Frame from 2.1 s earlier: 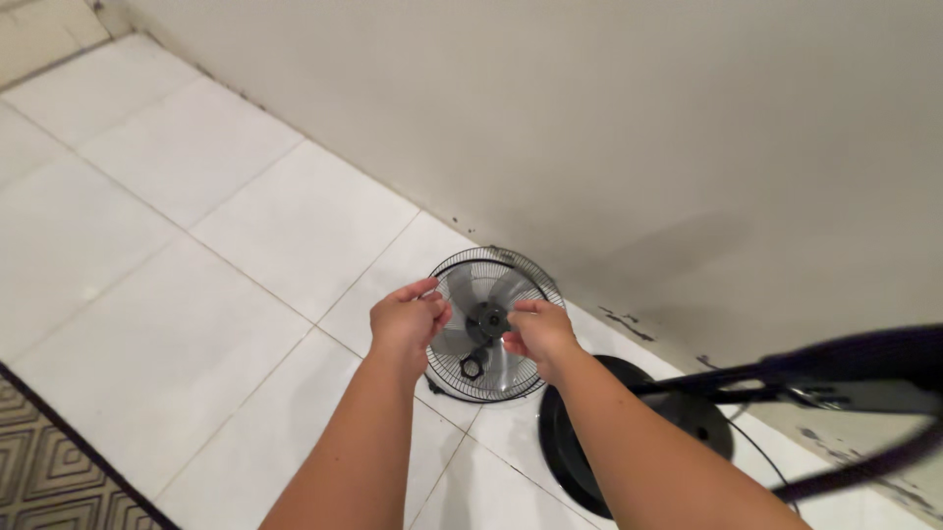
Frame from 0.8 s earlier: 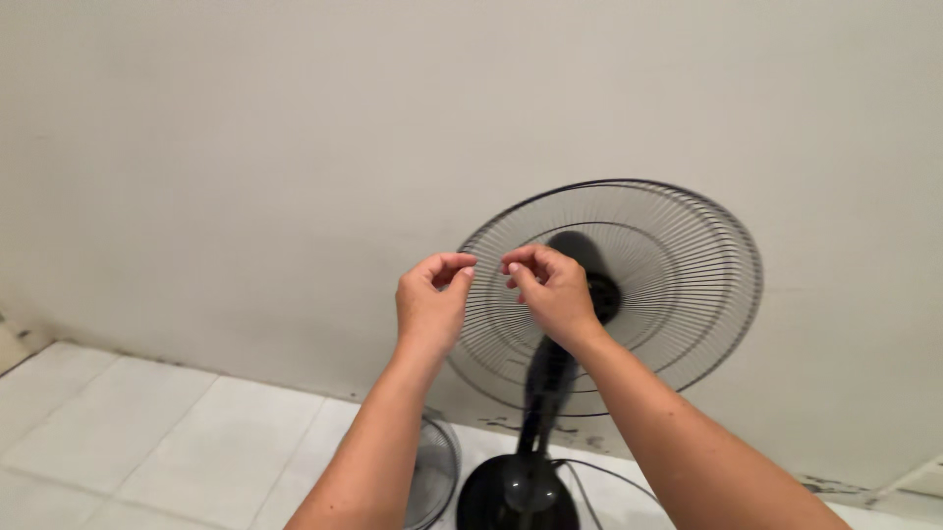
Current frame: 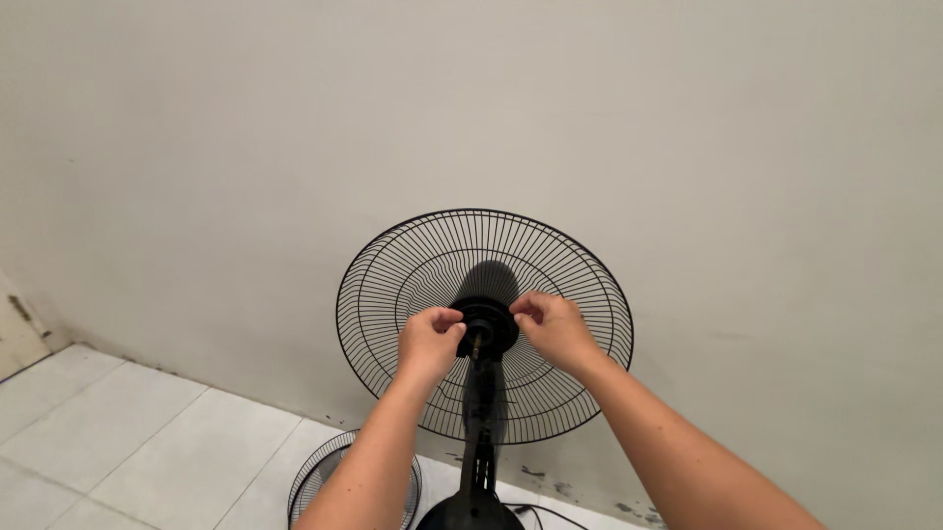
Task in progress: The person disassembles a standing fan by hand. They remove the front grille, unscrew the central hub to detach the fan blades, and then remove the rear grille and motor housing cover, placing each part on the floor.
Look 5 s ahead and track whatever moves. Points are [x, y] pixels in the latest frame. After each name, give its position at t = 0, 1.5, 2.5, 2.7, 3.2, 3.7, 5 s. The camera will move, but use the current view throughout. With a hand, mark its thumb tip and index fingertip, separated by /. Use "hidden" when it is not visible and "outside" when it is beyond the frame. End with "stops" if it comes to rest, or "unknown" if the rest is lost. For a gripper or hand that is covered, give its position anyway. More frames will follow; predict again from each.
black wire rear fan grille: [483, 322] [488, 326] [466, 340] [444, 339] [339, 324] [248, 301] [265, 401]
left hand: [460, 325]/[457, 318] [482, 218]/[476, 219] [431, 209]/[427, 214] [376, 209]/[378, 217] [189, 242]/[198, 249] [54, 380]/[82, 378] [172, 459]/[183, 449]
right hand: [518, 315]/[513, 311] [486, 369]/[501, 356] [474, 405]/[492, 404] [460, 403]/[480, 403] [394, 363]/[404, 354] [393, 313]/[427, 267] [393, 417]/[392, 423]

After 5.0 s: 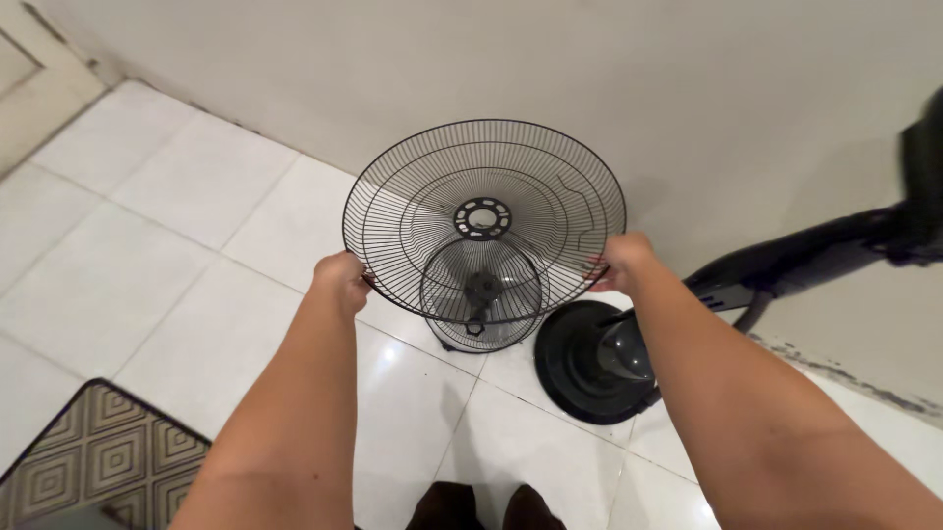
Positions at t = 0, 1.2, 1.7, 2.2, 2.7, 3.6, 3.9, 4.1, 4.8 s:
black wire rear fan grille: [483, 219] [507, 263] [501, 275] [497, 267] stops
left hand: [364, 265]/[368, 254] [439, 314]/[428, 303] [450, 324]/[435, 307] [453, 300]/[451, 290] [476, 227]/[470, 243] outside/[898, 59] outside/[893, 75] outside/[890, 72] outside/[898, 63]
right hand: [607, 244]/[597, 247] [573, 297]/[569, 291] [568, 309]/[567, 298] [566, 287]/[565, 283] [618, 244]/[607, 240] outside outside outside outside

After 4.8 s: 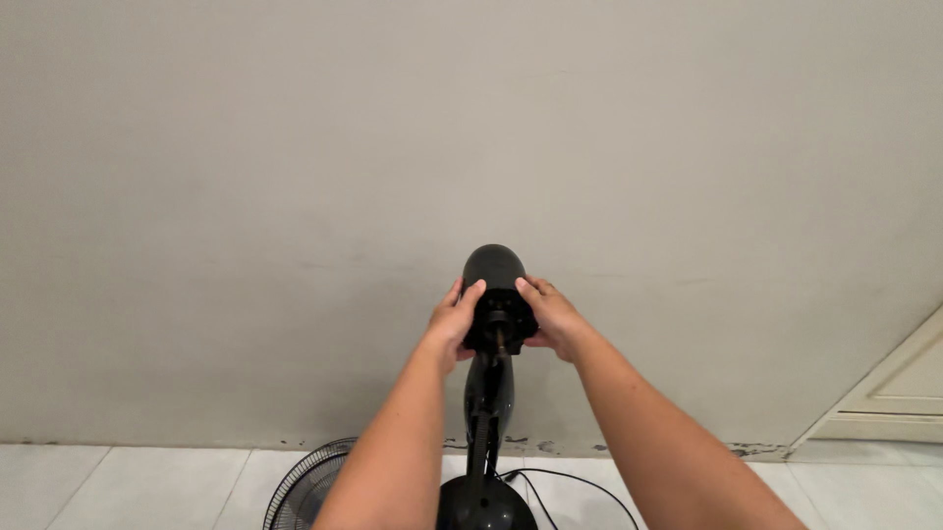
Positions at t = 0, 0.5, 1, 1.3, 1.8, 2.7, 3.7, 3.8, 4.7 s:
left hand: [482, 281]/[461, 278] [485, 298]/[472, 271] [479, 303]/[478, 282] [475, 301]/[475, 277] [473, 304]/[480, 279] [461, 323]/[487, 275] [312, 342]/[319, 366] [288, 361]/[298, 367] [213, 431]/[217, 425]
right hand: [519, 280]/[526, 279] [524, 288]/[537, 278] [494, 339]/[506, 366] [508, 327]/[500, 345] [505, 326]/[510, 349] [505, 327]/[507, 348] [421, 337]/[421, 337] [410, 348]/[410, 348] [382, 412]/[388, 397]

